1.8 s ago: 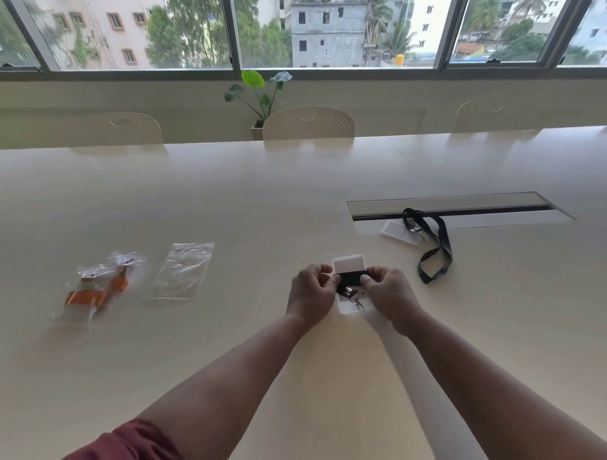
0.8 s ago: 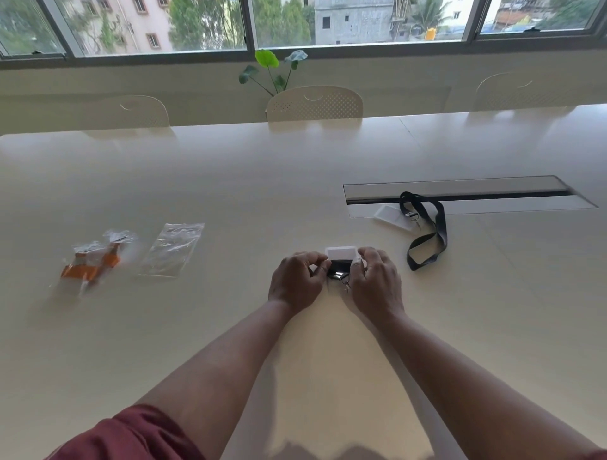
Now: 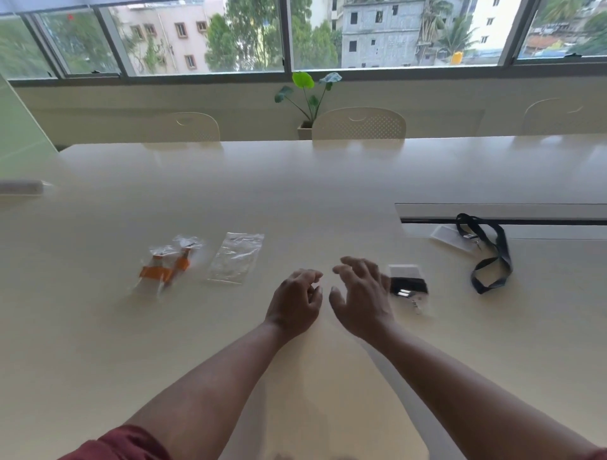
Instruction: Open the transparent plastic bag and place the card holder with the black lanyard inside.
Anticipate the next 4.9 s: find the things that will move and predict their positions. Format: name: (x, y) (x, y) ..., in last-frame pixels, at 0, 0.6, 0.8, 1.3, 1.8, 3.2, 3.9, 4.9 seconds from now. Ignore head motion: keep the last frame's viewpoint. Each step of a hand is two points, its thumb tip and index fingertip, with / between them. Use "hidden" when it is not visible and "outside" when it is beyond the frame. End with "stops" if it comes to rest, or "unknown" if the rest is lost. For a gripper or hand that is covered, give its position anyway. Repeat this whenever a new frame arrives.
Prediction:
transparent plastic zip bag: (234, 260) (234, 260) (235, 261) (239, 258) (304, 261) (325, 285) (322, 278) (363, 269)
left hand: (318, 289)/(320, 278) (236, 274)/(212, 264) (236, 275)/(221, 271) (228, 274)/(225, 271) (284, 274)/(292, 271) (293, 286)/(293, 261) (289, 285)/(287, 257) (348, 287)/(353, 287)
right hand: (334, 292)/(336, 273) (249, 289)/(257, 270) (249, 290)/(259, 271) (260, 275)/(274, 258) (339, 268)/(351, 262) (350, 280)/(356, 273) (344, 291)/(347, 279) (349, 292)/(346, 291)

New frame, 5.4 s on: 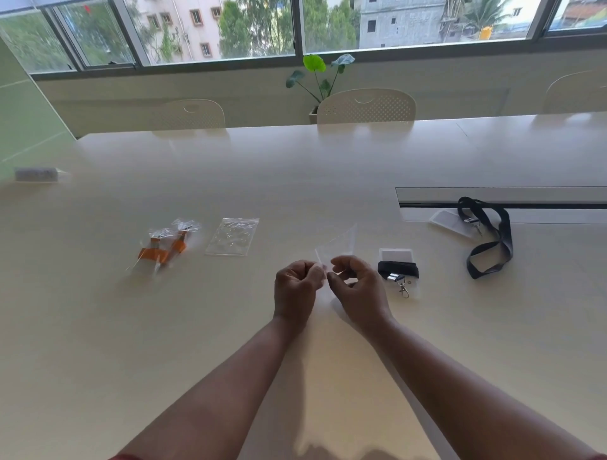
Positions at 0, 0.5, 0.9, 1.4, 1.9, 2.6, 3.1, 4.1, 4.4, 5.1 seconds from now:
transparent plastic zip bag: (337, 248) (328, 251) (331, 256) (334, 265) (339, 282) (338, 300) (335, 300) (331, 298) (338, 296) (335, 292)
left hand: (319, 269)/(324, 280) (323, 268)/(324, 276) (321, 272)/(319, 283) (321, 266)/(319, 279) (329, 271)/(324, 279) (322, 269)/(321, 286) (322, 276)/(321, 283) (324, 272)/(318, 289) (321, 267)/(317, 284) (315, 265)/(299, 275)
right hand: (327, 274)/(331, 265) (327, 270)/(322, 270) (331, 271)/(326, 277) (327, 278)/(324, 283) (329, 267)/(329, 278) (321, 271)/(326, 287) (324, 278)/(327, 285) (327, 275)/(329, 288) (331, 269)/(333, 284) (332, 267)/(344, 279)

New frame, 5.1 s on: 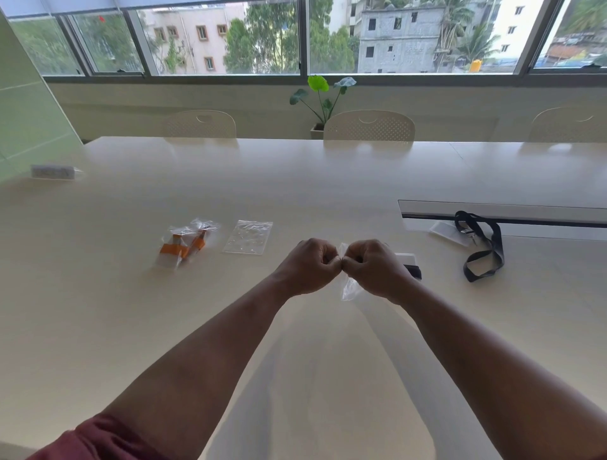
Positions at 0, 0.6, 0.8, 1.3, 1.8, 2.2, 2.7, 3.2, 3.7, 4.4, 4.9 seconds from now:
transparent plastic zip bag: (351, 285) (354, 280) (355, 279) (340, 260) (329, 251) (326, 244) (325, 245) (325, 247) (325, 247) (335, 257) (343, 266)
left hand: (334, 260)/(319, 268) (336, 255)/(326, 259) (338, 256)/(333, 252) (336, 257)/(334, 254) (322, 247)/(321, 247) (313, 255)/(314, 237) (316, 254)/(317, 249) (308, 253)/(313, 240) (314, 258)/(313, 242) (341, 280)/(331, 235) (343, 287)/(337, 237)
right hand: (348, 263)/(360, 273) (347, 259)/(358, 268) (347, 260)/(352, 265) (339, 262)/(344, 254) (331, 255)/(332, 253) (339, 256)/(338, 251) (328, 265)/(335, 249) (344, 260)/(346, 251) (347, 259)/(344, 255) (351, 256)/(353, 253) (356, 252)/(359, 244)

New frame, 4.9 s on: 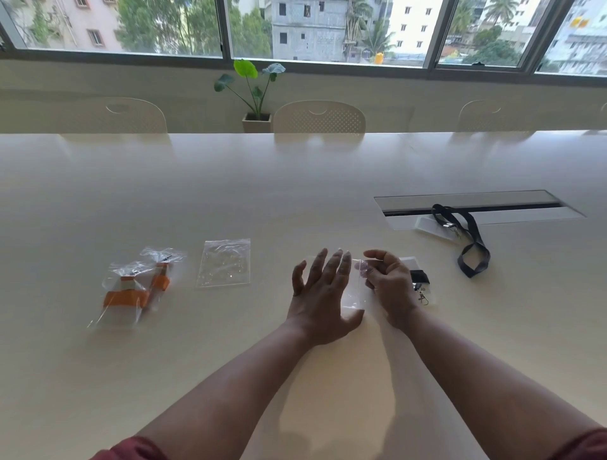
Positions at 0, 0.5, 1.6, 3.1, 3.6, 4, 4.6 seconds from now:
card holder with black lanyard: (417, 280) (417, 280) (418, 277) (415, 261) (404, 277) (399, 282) (400, 288)
transparent plastic zip bag: (354, 285) (354, 288) (407, 283) (382, 275) (376, 280) (379, 285) (385, 291)
left hand: (362, 310)/(344, 253) (360, 314)/(350, 262) (438, 269)/(424, 271) (399, 300)/(378, 259) (399, 308)/(378, 259) (399, 320)/(381, 263) (407, 324)/(387, 267)
right hand: (362, 266)/(364, 256) (357, 271)/(359, 261) (421, 276)/(426, 268) (414, 250)/(418, 255) (399, 267)/(401, 268) (393, 268)/(394, 267) (391, 274)/(401, 277)

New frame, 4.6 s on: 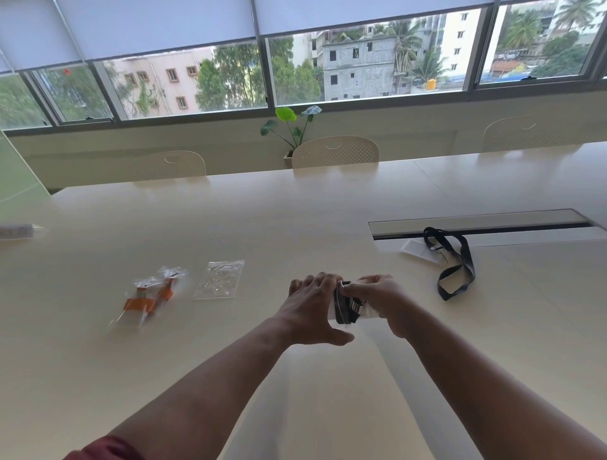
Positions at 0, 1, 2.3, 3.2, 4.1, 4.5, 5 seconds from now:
card holder with black lanyard: (347, 304) (340, 305) (319, 327) (327, 333) (319, 332) (317, 342) (314, 331)
transparent plastic zip bag: (335, 305) (343, 305) (318, 327) (326, 330) (319, 329) (318, 339) (315, 330)
left hand: (352, 338)/(341, 284) (350, 327)/(341, 284) (322, 299)/(324, 297) (323, 300)/(324, 303) (312, 295)/(314, 297) (329, 299)/(325, 307) (318, 294)/(315, 293)
right hand: (340, 290)/(350, 293) (337, 300)/(332, 302) (328, 302)/(329, 301) (336, 300)/(335, 302) (335, 305)/(333, 311) (329, 308)/(326, 316) (327, 317)/(326, 308)

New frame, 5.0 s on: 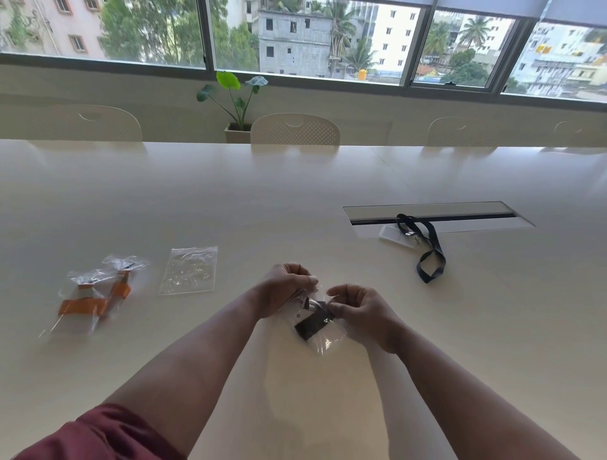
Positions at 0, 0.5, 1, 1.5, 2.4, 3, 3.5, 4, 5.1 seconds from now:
left hand: (317, 284)/(313, 283) (317, 286)/(311, 289) (314, 291)/(314, 288) (320, 295)/(315, 296) stops
right hand: (330, 308)/(327, 297) (330, 299)/(329, 297) (328, 290)/(327, 296) (333, 290)/(332, 296) (330, 290)/(329, 297) stops

